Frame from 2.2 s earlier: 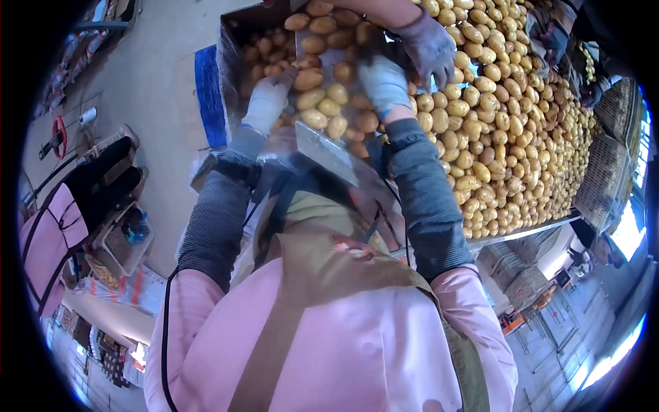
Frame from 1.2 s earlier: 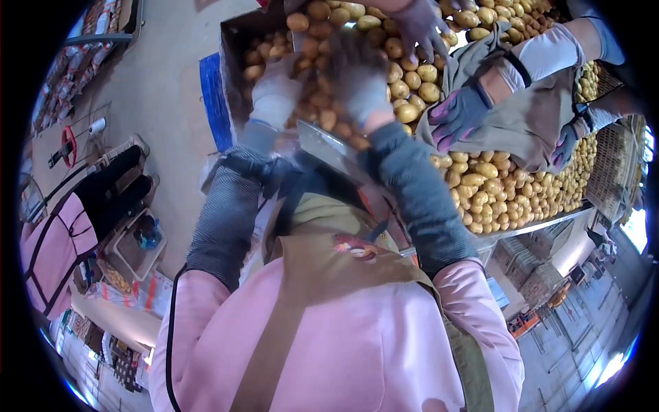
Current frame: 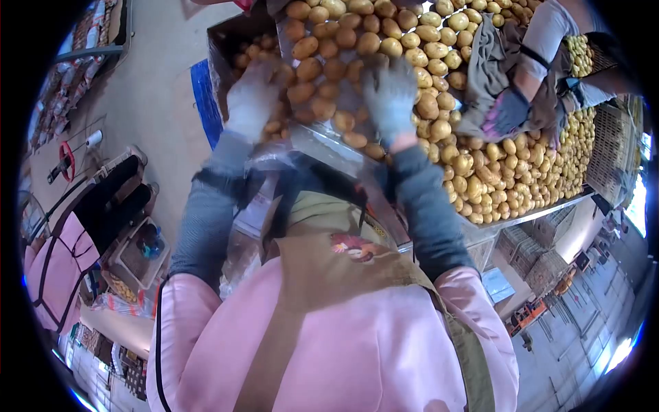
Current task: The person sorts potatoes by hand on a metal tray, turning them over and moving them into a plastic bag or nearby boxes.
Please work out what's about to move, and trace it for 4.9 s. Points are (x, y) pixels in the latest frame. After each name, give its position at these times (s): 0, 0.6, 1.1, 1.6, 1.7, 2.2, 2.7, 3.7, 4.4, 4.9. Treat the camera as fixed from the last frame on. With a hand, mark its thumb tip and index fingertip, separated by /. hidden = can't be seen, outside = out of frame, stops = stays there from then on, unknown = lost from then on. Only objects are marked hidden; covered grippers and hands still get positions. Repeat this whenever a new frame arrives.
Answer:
small yellow potato: hidden hidden hidden (405, 202) (420, 225) (418, 271) hidden hidden hidden hidden
large yellow potato: hidden hidden hidden hidden hidden hidden hidden (423, 213) (313, 121) hidden
left hand: (284, 74)/(279, 62) (305, 43)/(293, 23) (277, 75)/(265, 54) (334, 155)/(340, 143) (323, 141)/(327, 131) (369, 143)/(390, 130) (373, 173)/(386, 164) (408, 205)/(414, 196) (308, 114)/(312, 99) (261, 79)/(260, 70)
right hand: (366, 71)/(373, 66) (354, 108)/(360, 83) (356, 139)/(366, 112) (398, 197)/(394, 189) (419, 215)/(417, 209) (418, 264)/(419, 256) (457, 157)/(469, 156) (410, 216)/(417, 202) (389, 103)/(392, 108) (374, 100)/(374, 79)

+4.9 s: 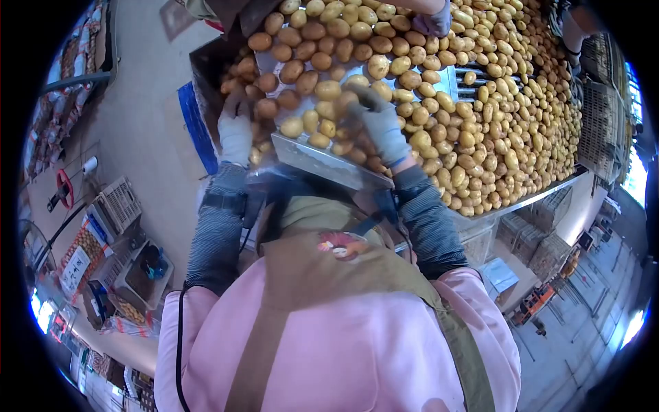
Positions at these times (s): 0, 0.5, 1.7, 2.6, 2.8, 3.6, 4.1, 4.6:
oval brownish potato: hidden hidden (444, 140) (422, 203) (416, 216) hidden hidden hidden
left hand: (243, 100)/(241, 90) (272, 122)/(272, 111) (368, 86)/(384, 77) (413, 186)/(416, 179) (398, 160)/(399, 156) (408, 207)/(406, 203) (256, 143)/(253, 131) (269, 113)/(252, 96)
right hand: (349, 108)/(348, 88) (342, 74)/(350, 57) (454, 125)/(452, 116) (474, 159)/(475, 152) (435, 210)/(434, 193) (490, 250)/(493, 244) (367, 135)/(377, 109) (318, 140)/(318, 112)

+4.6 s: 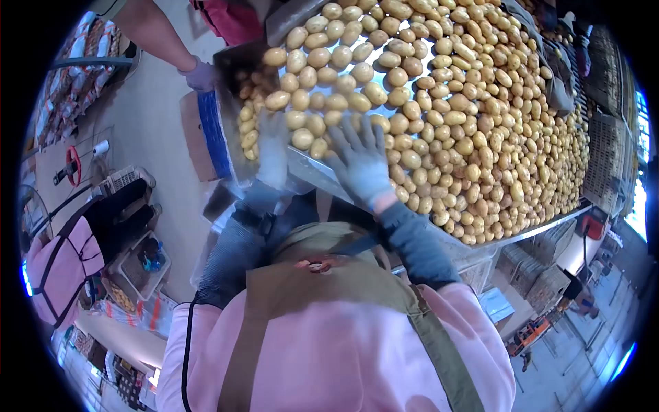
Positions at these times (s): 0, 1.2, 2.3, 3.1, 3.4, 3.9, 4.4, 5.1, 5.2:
cardboard box with clear plastic liner: hidden (216, 247) (244, 130) (255, 119) (257, 121) (265, 89) stops
left hand: (287, 125)/(272, 106) (223, 263)/(226, 264) (216, 159)/(198, 155) (245, 144)/(238, 138) (242, 142)/(235, 137) (315, 119)/(314, 104) (279, 99)/(283, 102) (288, 114)/(303, 90) (298, 121)/(313, 100)
right hand: (332, 156)/(334, 129) (282, 135)/(287, 108) (290, 128)/(292, 103) (357, 163)/(363, 139) (316, 144)/(315, 121) (382, 81)/(392, 65) (351, 163)/(348, 138) (352, 172)/(352, 145) (360, 176)/(363, 153)

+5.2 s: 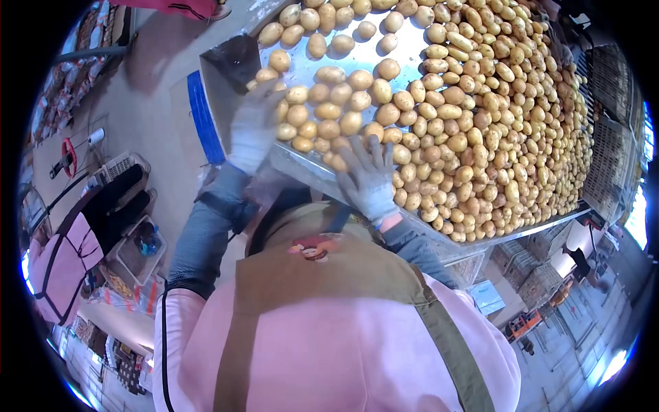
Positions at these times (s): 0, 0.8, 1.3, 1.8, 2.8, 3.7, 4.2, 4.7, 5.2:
left hand: (277, 116)/(291, 94) (320, 145)/(324, 140) (255, 90)/(254, 79) (257, 80)/(261, 70) (303, 83)/(306, 68) (364, 33)/(371, 24) (322, 72)/(329, 48) (284, 128)/(290, 118) (387, 83)/(397, 73)
right hand: (341, 172)/(344, 149) (369, 131)/(379, 109) (324, 2)/outside (383, 13)/outside (388, 47)/(400, 32) (343, 106)/(351, 75) (332, 137)/(330, 108) (359, 132)/(367, 106) (433, 66)/(458, 53)

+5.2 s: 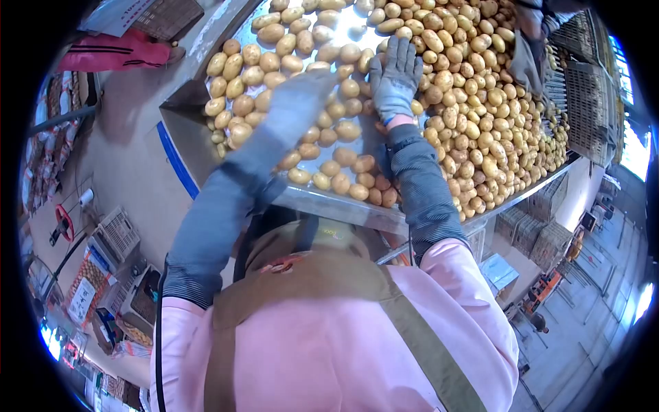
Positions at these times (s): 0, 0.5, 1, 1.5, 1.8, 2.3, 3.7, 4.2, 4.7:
handful of small potatoes: hidden hidden hidden (372, 184) (423, 139) (369, 209) (426, 186) (410, 207) (408, 197)
left hand: (326, 92)/(335, 79) (345, 43)/(336, 31) (355, 21)/(349, 15) (318, 134)/(318, 118) (341, 124)/(352, 112) (370, 113)/(375, 102) (343, 107)/(357, 101) (398, 143)/(418, 136) (415, 122)/(416, 109)
right hand: (372, 60)/(393, 39) (399, 41)/(413, 23) (386, 128)/(386, 127) (355, 188)/(356, 169) (430, 132)/(424, 123) (364, 206)/(366, 187) (419, 177)/(425, 160) (419, 200)/(415, 180) (422, 192)/(417, 173)

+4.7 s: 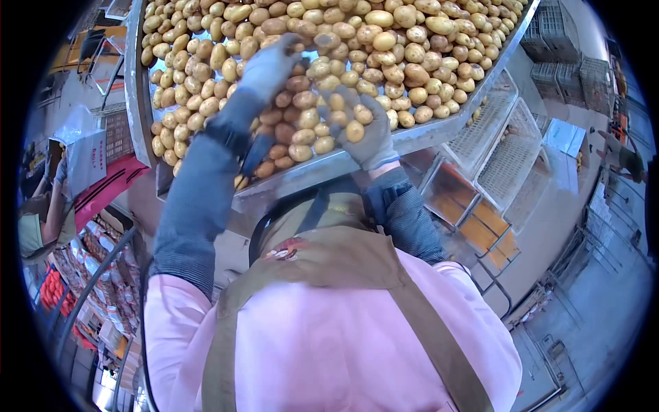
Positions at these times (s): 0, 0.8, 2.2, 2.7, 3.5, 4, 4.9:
handful of small potatoes: (350, 118) (382, 139) hidden hidden hidden hidden hidden
left hand: (301, 51)/(299, 41) (357, 84)/(362, 68) (360, 75)/(353, 65) (392, 181)/(404, 163) (230, 193)/(229, 182) (209, 168)/(187, 172) (178, 176)/(178, 172)
right hand: (356, 104)/(342, 89) (390, 129)/(382, 128) (442, 170)/(434, 160) (449, 195)/(448, 192) (331, 71)/(336, 38) (263, 125)/(246, 112) (188, 111)/(174, 93)

